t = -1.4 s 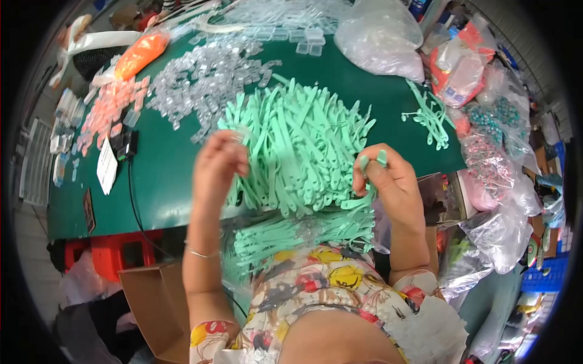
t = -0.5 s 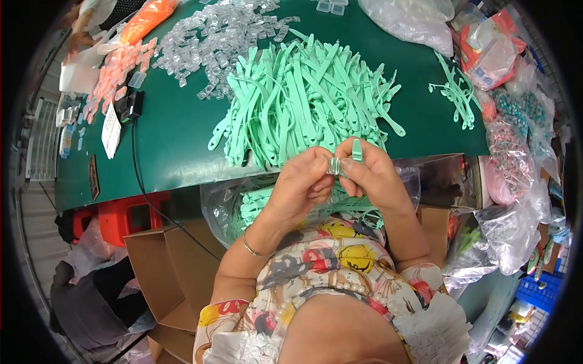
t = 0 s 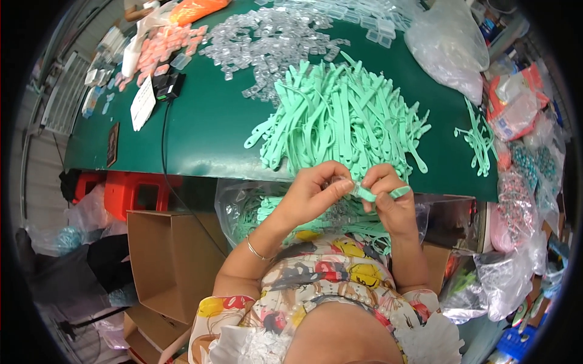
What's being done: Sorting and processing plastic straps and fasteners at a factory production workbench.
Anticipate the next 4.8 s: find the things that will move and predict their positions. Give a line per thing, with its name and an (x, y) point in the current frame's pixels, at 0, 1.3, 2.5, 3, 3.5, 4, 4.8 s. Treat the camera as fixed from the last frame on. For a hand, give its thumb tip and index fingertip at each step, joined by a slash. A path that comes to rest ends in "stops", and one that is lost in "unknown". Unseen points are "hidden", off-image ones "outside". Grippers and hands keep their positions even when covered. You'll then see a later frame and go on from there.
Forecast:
mint green plastic strap: (364, 194) (355, 200) (374, 201) (370, 192) (352, 183) hidden hidden
mint green plastic strap: (399, 192) (368, 201) (396, 197) (392, 197) (381, 200) (351, 187) (350, 191)
clear plastic buckle: (353, 188) (347, 199) hidden hidden (335, 170) hidden hidden
clear plastic buckle: hidden hidden hidden hidden (327, 158) (340, 169) (348, 191)
left hand: (349, 184)/(348, 183) (345, 194)/(344, 187) (355, 203)/(353, 214) (345, 195)/(346, 209) (323, 164)/(334, 165) (338, 179)/(338, 176) (341, 185)/(343, 199)
right hand: (381, 196)/(373, 198) (346, 207)/(351, 190) (368, 202)/(371, 204) (359, 202)/(365, 186) (352, 195)/(353, 185) (353, 189)/(347, 186) (357, 186)/(351, 193)

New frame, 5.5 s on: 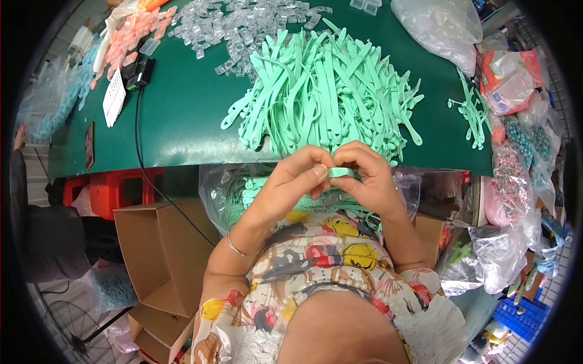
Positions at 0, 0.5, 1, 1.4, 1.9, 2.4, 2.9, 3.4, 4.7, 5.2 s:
mint green plastic strap: (340, 172) (337, 177) (336, 187) (341, 199) (348, 182) (339, 199) (331, 194) hidden hidden hidden
clear plastic buckle: (327, 172) hidden hidden hidden (331, 187) (332, 197) (324, 191) hidden hidden hidden
mint green plastic strap: hidden hidden hidden hidden hidden (471, 110) (471, 110) (477, 105) (441, 59) (452, 139)
mint green plastic strap: hidden hidden hidden hidden hidden hidden hidden hidden (433, 72) (483, 120)
left hand: (323, 165)/(330, 168) (329, 171)/(323, 172) (337, 196)/(331, 190) (331, 193)/(332, 199) (327, 185)/(335, 192) (276, 213)/(281, 201) (258, 210)/(260, 197) (271, 129)/(269, 121) (325, 104)/(324, 90) (237, 60)/(230, 58)
right hand: (335, 176)/(338, 163) (329, 185)/(334, 168) (342, 180)/(346, 192) (347, 202)/(348, 207) (343, 194)/(346, 174) (368, 202)/(372, 188) (457, 130)/(455, 129) (481, 101)/(480, 103) (500, 53)/(482, 50) (484, 113)/(466, 124)

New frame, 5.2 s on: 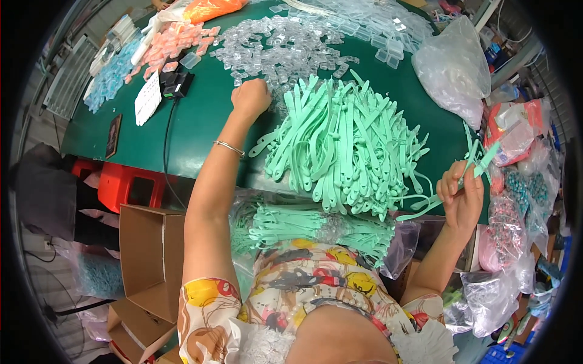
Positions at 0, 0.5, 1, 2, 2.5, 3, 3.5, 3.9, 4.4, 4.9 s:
mint green plastic strap: (446, 189) (393, 195) (357, 211) (354, 217) (354, 222) (358, 213) (350, 230) (356, 223) (356, 217) (340, 234)
mint green plastic strap: (474, 173) (416, 180) (378, 200) (380, 208) (390, 213) (397, 221) (385, 222) (392, 215) (401, 215) (354, 209)
clear plastic buckle: hidden (331, 149) (353, 202) (343, 214) (346, 221) (349, 215) (345, 215) (342, 215) (337, 215) (329, 233)
left hand: (270, 95)/(263, 92) (318, 135)/(329, 140) (343, 191)/(350, 207) (345, 210)/(347, 210) (346, 220)/(342, 224) (349, 218)/(345, 211) (350, 233)/(346, 236) (349, 223)/(346, 230) (331, 209)/(338, 209) (323, 184)/(333, 187)
right hand: (475, 167)/(459, 176) (400, 191)/(390, 190) (365, 208)/(358, 211) (369, 217)/(357, 212) (351, 228)/(354, 214) (371, 212)/(370, 205) (356, 231)/(357, 242) (362, 228)/(359, 235) (364, 225)/(370, 213) (352, 220)/(344, 211)

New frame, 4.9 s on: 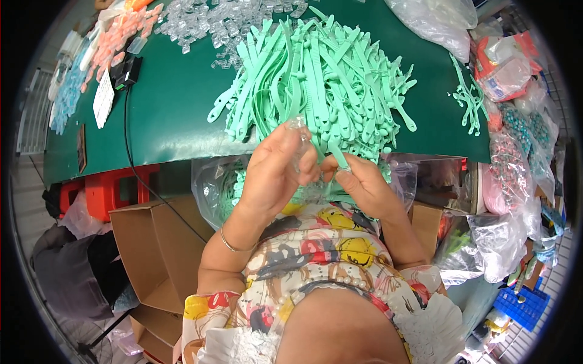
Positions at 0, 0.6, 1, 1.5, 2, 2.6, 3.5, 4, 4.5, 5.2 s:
mint green plastic strap: (339, 157) (350, 159) (344, 165) (345, 164) (343, 167) (337, 174) (329, 180) (341, 186) (345, 180) (319, 189)
clear plastic buckle: (297, 126) (340, 157) (341, 164) (341, 164) (329, 166) (321, 175) hidden hidden (327, 182) (318, 188)
left hand: (291, 133)/(305, 134) (328, 154)/(332, 169) (329, 157)/(327, 179) (330, 161)/(333, 176) (329, 164)/(331, 159) (320, 170)/(321, 173) (332, 189)/(326, 181) (331, 182)/(333, 195) (325, 180)/(326, 195) (260, 206)/(262, 193)
right hand: (338, 171)/(328, 162) (361, 157)/(349, 156) (348, 163)/(344, 168) (348, 171)/(342, 168) (346, 178)/(345, 172) (332, 184)/(332, 166) (336, 178)/(340, 181) (350, 184)/(351, 195) (333, 191)/(336, 172) (352, 204)/(352, 190)

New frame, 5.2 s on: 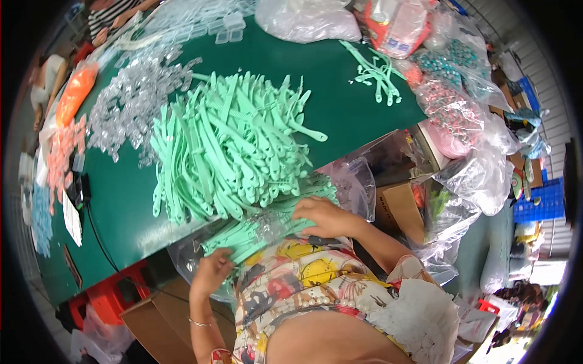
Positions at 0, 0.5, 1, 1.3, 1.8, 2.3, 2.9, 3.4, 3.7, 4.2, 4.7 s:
mint green plastic strap: (363, 62) (351, 58) (354, 54) (373, 31) (313, 38) (294, 60) (298, 81) (277, 151) (244, 182) (244, 198) (240, 196)
mint green plastic strap: hidden hidden hidden (184, 136) (181, 95) (295, 50) (321, 62) (320, 130) (286, 162) (268, 164) (260, 173)
clear plastic buckle: hidden hidden hidden hidden hidden hidden hidden (151, 133) (225, 179) (233, 193) (239, 195)
left hand: (231, 266)/(228, 254) (215, 259)/(209, 249) (163, 159)/(157, 163) (191, 131)/(181, 139) (182, 116)/(183, 119) (217, 150)/(211, 141) (144, 129)/(140, 134) (153, 132)/(157, 123) (219, 181)/(233, 172) (219, 190)/(226, 187) (235, 198)/(234, 187)
right hand: (304, 230)/(298, 218) (352, 60)/(356, 58) (357, 57)/(360, 56) (372, 20)/(367, 17) (299, 30)/(286, 40) outside/(326, 9) (306, 63)/(298, 81) (290, 139)/(279, 148) (260, 176)/(257, 176) (252, 186)/(255, 199) (250, 192)/(250, 186)

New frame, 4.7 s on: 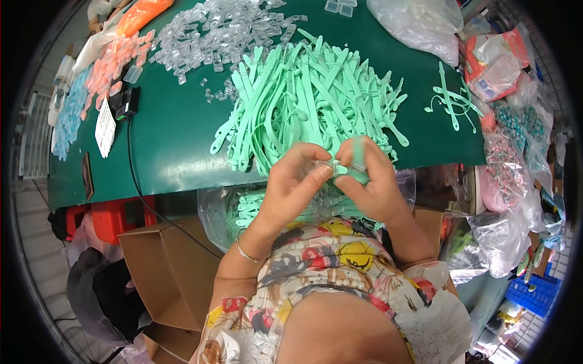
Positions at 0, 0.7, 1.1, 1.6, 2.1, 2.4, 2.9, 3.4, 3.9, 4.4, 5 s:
mint green plastic strap: (339, 169) (334, 177) (331, 184) (327, 188) (326, 192) (340, 207) (342, 186) (330, 182) hidden hidden hidden
mint green plastic strap: (359, 155) (353, 171) (348, 177) (344, 179) (369, 187) (383, 186) (364, 199) (368, 189) (337, 181) (331, 176) (329, 184)
clear plastic buckle: (330, 167) (323, 186) hidden hidden hidden hidden (327, 190) (312, 177) hidden hidden hidden
clear plastic buckle: hidden hidden hidden hidden hidden hidden hidden (288, 165) (313, 163) (316, 178) (320, 183)
left hand: (324, 168)/(326, 156) (319, 173)/(327, 177) (321, 183)/(319, 186) (324, 184)/(320, 177) (337, 203)/(328, 195) (329, 206)/(329, 211) (325, 191)/(326, 197) (291, 172)/(304, 166) (322, 181)/(319, 171) (304, 179)/(313, 194) (303, 175)/(314, 198)
right hand: (342, 168)/(344, 162) (335, 189)/(336, 166) (332, 190)/(331, 173) (332, 186)/(335, 169) (336, 189)/(340, 192) (344, 202)/(351, 210) (332, 202)/(335, 178) (329, 193)/(333, 173) (328, 186)/(327, 168) (337, 169)/(329, 178) (332, 176)/(326, 184)

